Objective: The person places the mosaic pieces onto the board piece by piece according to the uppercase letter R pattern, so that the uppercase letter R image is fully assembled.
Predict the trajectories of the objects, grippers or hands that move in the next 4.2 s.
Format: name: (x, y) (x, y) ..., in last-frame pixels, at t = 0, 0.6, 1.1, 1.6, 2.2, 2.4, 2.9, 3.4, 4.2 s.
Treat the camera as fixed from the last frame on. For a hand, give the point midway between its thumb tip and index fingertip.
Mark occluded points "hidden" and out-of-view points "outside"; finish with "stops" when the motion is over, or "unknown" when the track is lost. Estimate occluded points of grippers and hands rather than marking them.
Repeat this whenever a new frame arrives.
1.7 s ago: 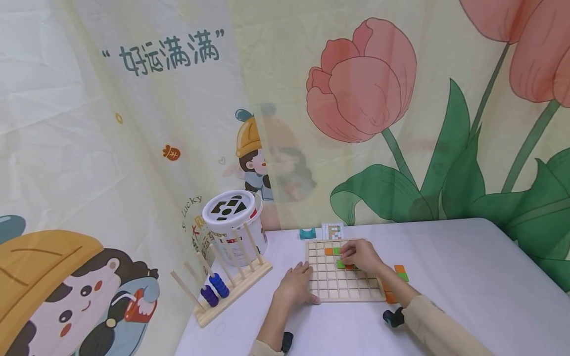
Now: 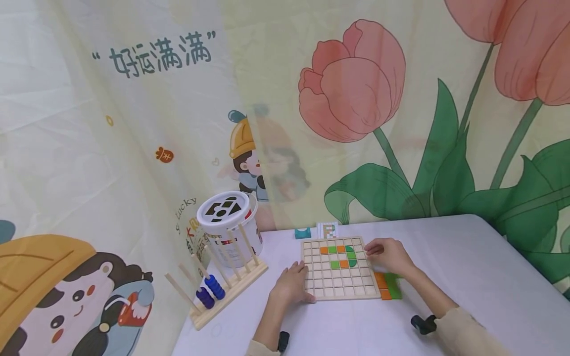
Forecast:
orange square tile: (393, 265) (394, 266) (390, 264) (368, 260) (345, 261) (340, 262) (327, 264) stops
right hand: (367, 255) (393, 266) (388, 263) (367, 256) (346, 257) (340, 258) (326, 260) (324, 262) (344, 258)

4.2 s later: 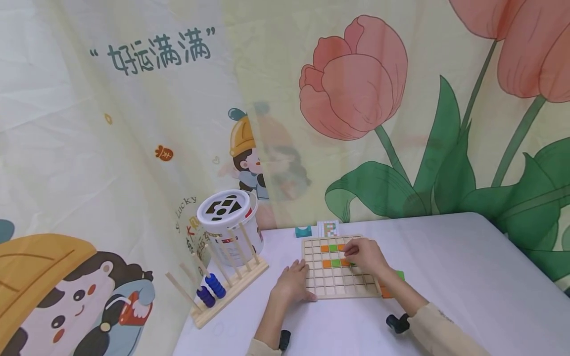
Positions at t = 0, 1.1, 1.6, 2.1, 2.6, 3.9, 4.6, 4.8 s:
green square tile: hidden (388, 274) (387, 271) (363, 261) (341, 256) (325, 256) stops
right hand: (345, 256) (386, 273) (383, 266) (361, 256) (341, 251) (325, 253) (334, 254) (341, 253)

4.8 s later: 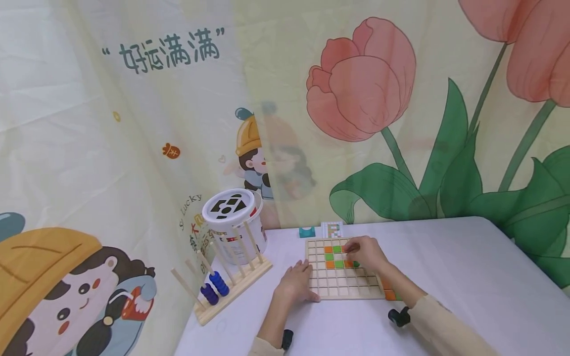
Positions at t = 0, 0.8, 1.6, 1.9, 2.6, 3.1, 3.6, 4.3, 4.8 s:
green square tile: (404, 280) (404, 280) (404, 280) (404, 280) (404, 280) (384, 270) (357, 263) (334, 270) (330, 272)
right hand: (345, 255) (375, 266) (384, 276) (396, 278) (405, 277) (385, 265) (356, 259) (334, 266) (330, 268)

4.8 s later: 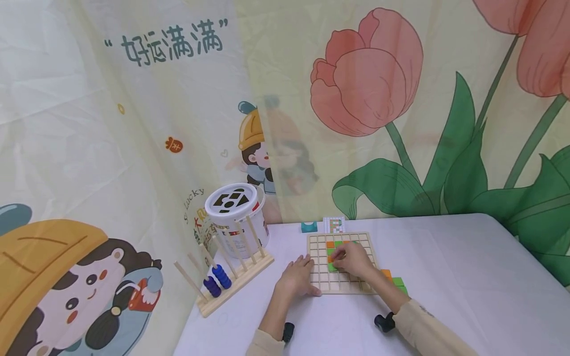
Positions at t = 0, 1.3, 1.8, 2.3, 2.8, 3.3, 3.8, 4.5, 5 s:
orange square tile: (386, 273) (386, 273) (386, 274) (388, 271) (367, 267) (348, 266) (343, 267) stops
right hand: (332, 263) (362, 255) (386, 273) (385, 267) (366, 261) (347, 260) (342, 261) (347, 260) (369, 263)

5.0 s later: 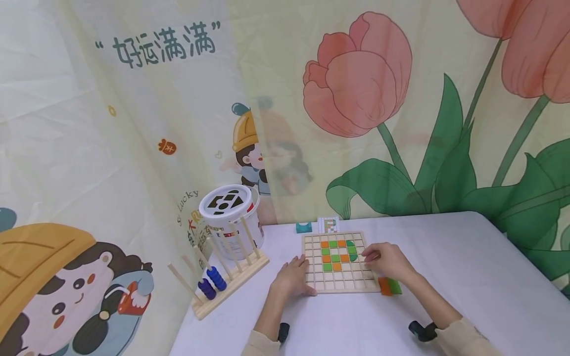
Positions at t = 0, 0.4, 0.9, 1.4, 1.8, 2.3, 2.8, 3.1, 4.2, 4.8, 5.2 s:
orange square tile: (383, 282) (383, 282) (382, 282) (375, 274) (353, 267) (335, 272) (329, 276) stops
right hand: (363, 262) (383, 277) (380, 280) (372, 270) (351, 263) (333, 265) (328, 272) (328, 274) (375, 267) (392, 283) (387, 272)

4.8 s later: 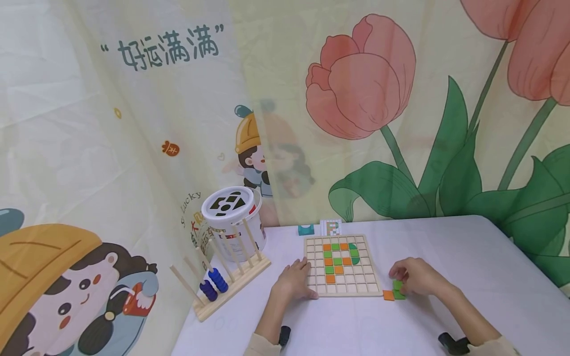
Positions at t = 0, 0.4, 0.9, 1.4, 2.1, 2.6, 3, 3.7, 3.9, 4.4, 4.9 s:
green square tile: (397, 284) (389, 279) (367, 273) (350, 276) stops
green square tile: (399, 295) (399, 295) (399, 295) (399, 295) (399, 295) (399, 295) (398, 294) (399, 292) (401, 291) (404, 294) (385, 282)
right hand: (395, 286) (390, 275) (365, 268) (349, 272) (356, 271) (379, 282) (394, 293) (387, 295) (390, 297) (400, 295) (383, 280)

